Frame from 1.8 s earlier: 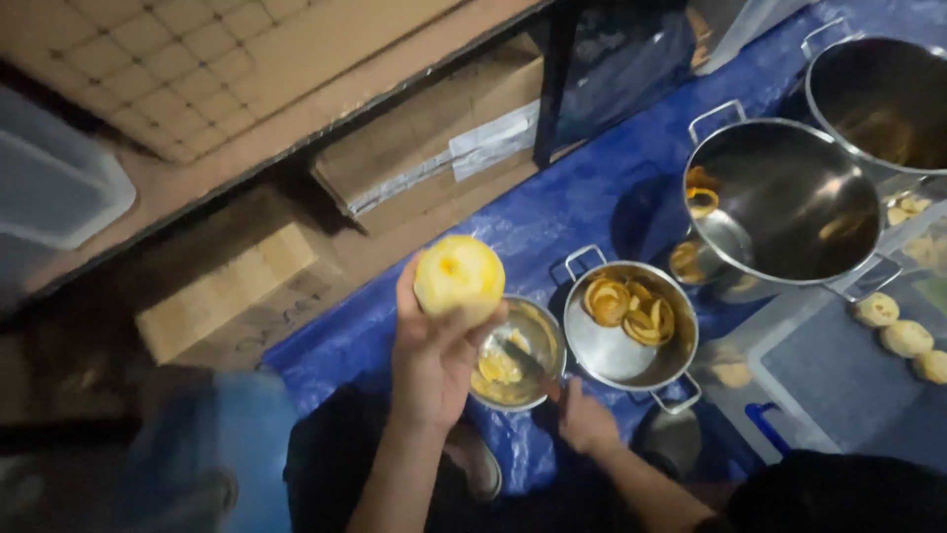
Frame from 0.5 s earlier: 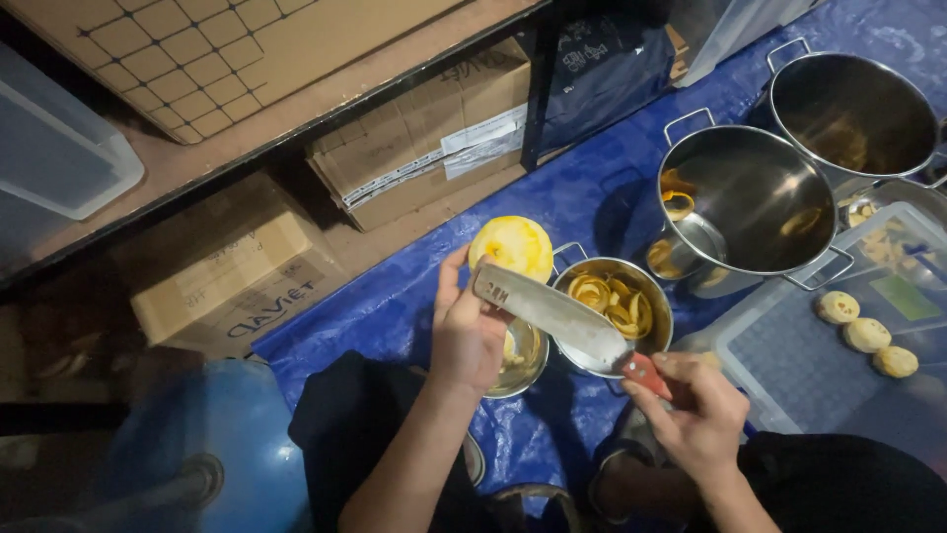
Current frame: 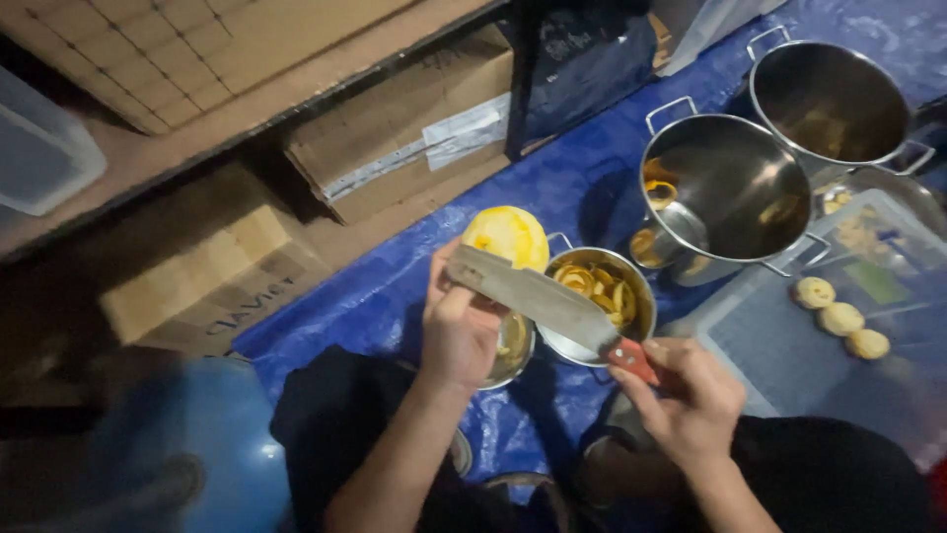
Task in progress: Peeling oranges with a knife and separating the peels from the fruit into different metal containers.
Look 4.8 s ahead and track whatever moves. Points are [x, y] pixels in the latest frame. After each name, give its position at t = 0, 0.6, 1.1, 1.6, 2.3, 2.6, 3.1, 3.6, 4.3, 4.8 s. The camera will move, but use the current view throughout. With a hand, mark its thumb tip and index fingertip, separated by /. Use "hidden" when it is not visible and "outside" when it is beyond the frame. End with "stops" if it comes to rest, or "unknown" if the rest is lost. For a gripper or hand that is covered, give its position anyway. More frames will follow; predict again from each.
knife with red handle: [559, 314] [597, 308] [624, 313] [642, 305] [606, 314] [599, 318] [621, 314] [538, 277] [535, 288] [534, 301]
peeled orange: [505, 246] [514, 250] [515, 251] [532, 280] [495, 262] [503, 269] [511, 273] [445, 263] [456, 270] [473, 282]
left hand: [482, 282]/[471, 236] [495, 274]/[481, 233] [495, 271]/[483, 231] [507, 305]/[516, 242] [465, 278]/[464, 232] [468, 286]/[478, 235] [477, 288]/[493, 237] [428, 269]/[428, 238] [431, 271]/[447, 235] [458, 277]/[460, 246]
right hand: [614, 372]/[648, 359] [656, 362]/[690, 352] [682, 369]/[720, 349] [701, 359]/[745, 331] [682, 368]/[714, 335] [674, 363]/[706, 333] [690, 361]/[725, 327] [597, 310]/[616, 285] [598, 314]/[614, 280] [601, 322]/[615, 287]

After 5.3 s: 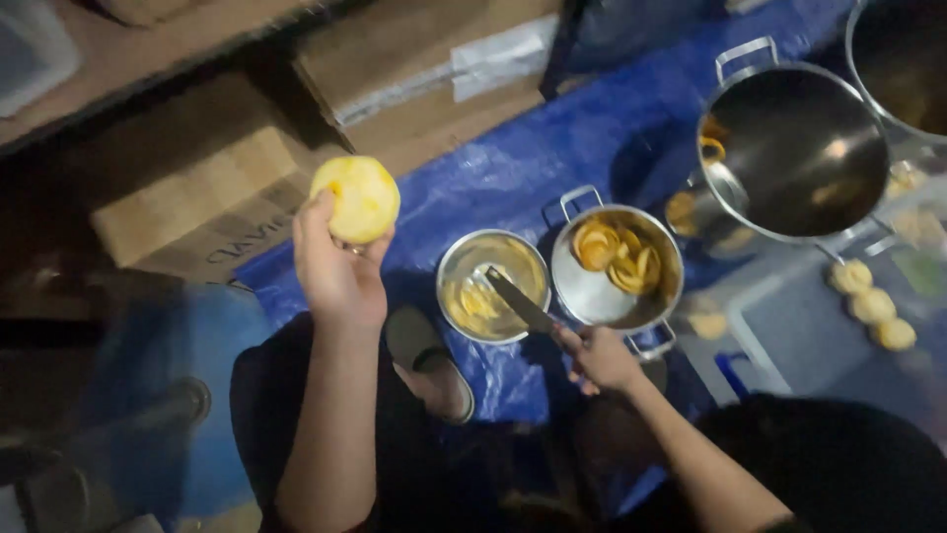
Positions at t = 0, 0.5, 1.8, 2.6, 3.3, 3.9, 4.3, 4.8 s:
knife with red handle: [530, 309] [657, 289] [846, 435] outside [606, 223] [590, 260] [670, 258] [677, 236]
peeled orange: [355, 198] [518, 194] [704, 354] [769, 374] [769, 374] [751, 339] outside [897, 333]
left hand: [321, 193]/[324, 196] [517, 201]/[485, 163] [710, 359]/[708, 346] outside [643, 214]/[645, 214] [635, 245]/[629, 236] [740, 258]/[771, 251] [828, 347]/[835, 257]
right hand: [560, 330]/[567, 355] [699, 354]/[725, 340] [839, 495]/[867, 506] outside unknown

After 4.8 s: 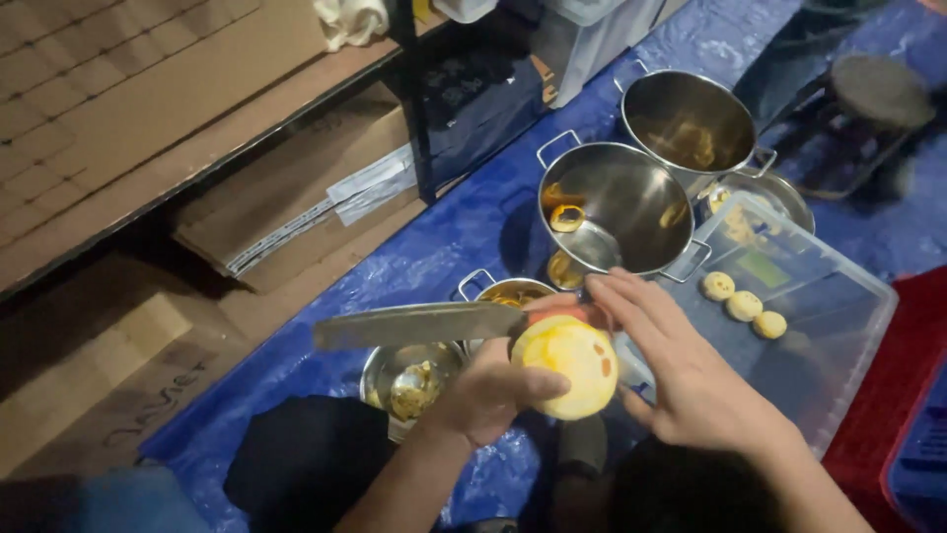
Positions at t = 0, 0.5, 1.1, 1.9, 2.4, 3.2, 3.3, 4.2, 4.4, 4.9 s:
knife with red handle: [459, 321] [606, 242] [486, 399] [504, 422] [515, 406] [492, 396] [477, 369] [473, 434] [479, 431] [495, 432]
peeled orange: [564, 366] [467, 375] [383, 381] [392, 425] [386, 390] [387, 391] [382, 409] [329, 402] [335, 404] [335, 413]
left hand: [565, 382]/[583, 304] [499, 419]/[498, 318] [398, 449]/[430, 309] [425, 481]/[453, 331] [439, 439]/[418, 311] [431, 437]/[398, 345] [435, 444]/[416, 377] [369, 459]/[342, 332] [373, 464]/[350, 332] [391, 456]/[353, 332]
right hand: [606, 381]/[593, 289] [620, 292]/[610, 293] [566, 450]/[576, 410] [595, 461]/[610, 413] [590, 466]/[605, 422] [564, 461]/[578, 421] [558, 443]/[571, 409] [551, 478]/[561, 432] [558, 476]/[572, 431] [564, 478]/[580, 433]

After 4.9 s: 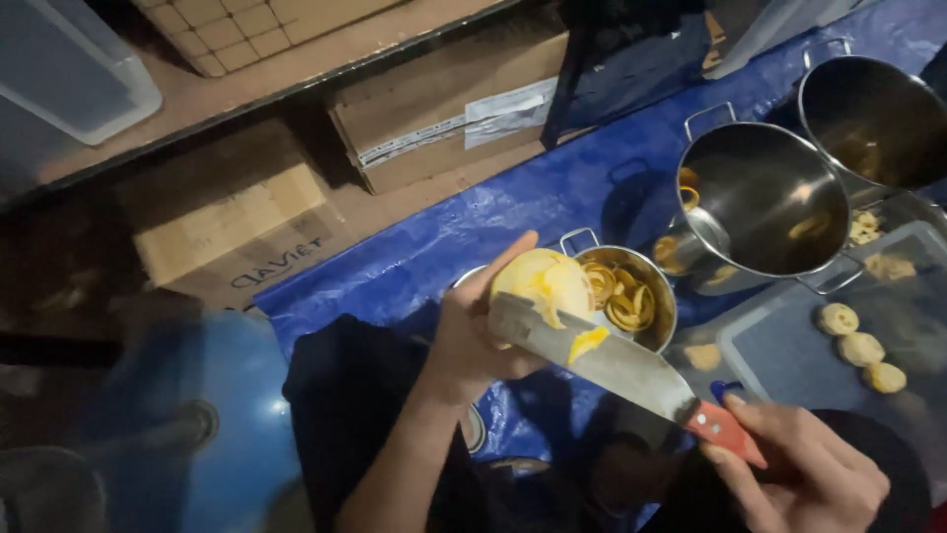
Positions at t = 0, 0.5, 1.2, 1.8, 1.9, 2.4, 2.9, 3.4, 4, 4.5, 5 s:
knife with red handle: [629, 372] [620, 365] [617, 351] [622, 344] [628, 345] [595, 316] [584, 287] [559, 317] [528, 344] [500, 329] [485, 297]
peeled orange: [542, 295] [550, 289] [548, 297] [532, 305] [533, 310] [512, 322] [426, 277] [377, 255] [366, 260] [327, 294] [317, 292]
left hand: [559, 355]/[527, 235] [565, 351]/[523, 235] [563, 360]/[527, 240] [552, 363]/[521, 244] [546, 362]/[515, 245] [522, 372]/[513, 303] [452, 318]/[408, 249] [401, 283]/[353, 236] [400, 279]/[334, 230] [374, 311]/[304, 262] unknown
right hand: [701, 433]/[728, 398] [694, 435]/[727, 397] [698, 427]/[726, 391] [698, 417]/[724, 384] [703, 412]/[725, 385] [680, 381]/[695, 348] [660, 353]/[635, 389] [603, 346]/[572, 378] [558, 379]/[560, 389] [501, 364]/[504, 346] [428, 345]/[432, 352]

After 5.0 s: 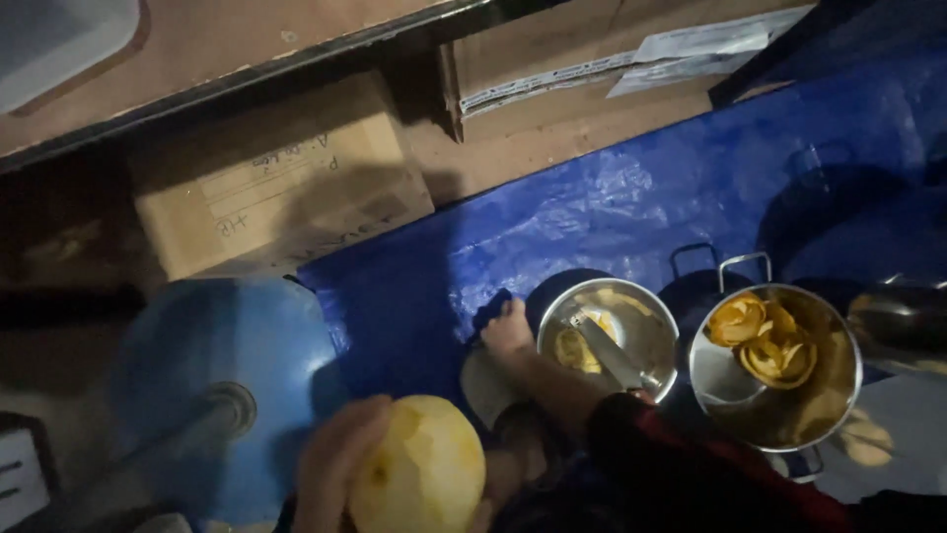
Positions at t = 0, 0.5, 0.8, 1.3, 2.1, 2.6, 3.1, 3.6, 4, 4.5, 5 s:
knife with red handle: [614, 360] [614, 360] [614, 360] [675, 421] hidden hidden hidden hidden hidden hidden outside
peeled orange: [439, 496] [411, 444] [487, 476] outside outside outside outside outside outside outside outside
right hand: [496, 339]/[498, 345] [506, 322]/[505, 329] [622, 369]/[618, 379] [658, 433]/[664, 402] outside outside outside outside outside outside [706, 506]/[697, 517]

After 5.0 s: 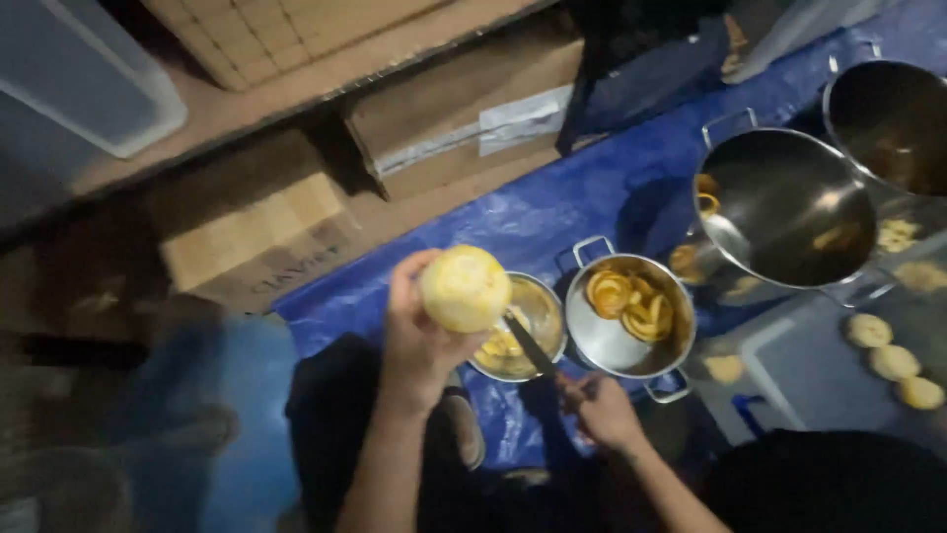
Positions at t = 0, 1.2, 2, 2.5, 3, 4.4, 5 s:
knife with red handle: [539, 358] [640, 308] [580, 357] [579, 356] [580, 355] [627, 330] [557, 379]
peeled orange: [465, 289] [482, 271] [469, 269] [471, 268] [474, 274] [522, 302] [429, 269]
left hand: [498, 322]/[445, 249] [516, 311]/[454, 243] [514, 309]/[439, 240] [517, 305]/[436, 242] [522, 310]/[444, 250] [536, 351]/[506, 263] [460, 299]/[405, 240]
right hand: [578, 387]/[574, 397] [670, 390]/[659, 387] [647, 435]/[665, 414] [641, 439]/[659, 422] [645, 438]/[666, 424] [698, 404]/[721, 393] [581, 387]/[576, 410]

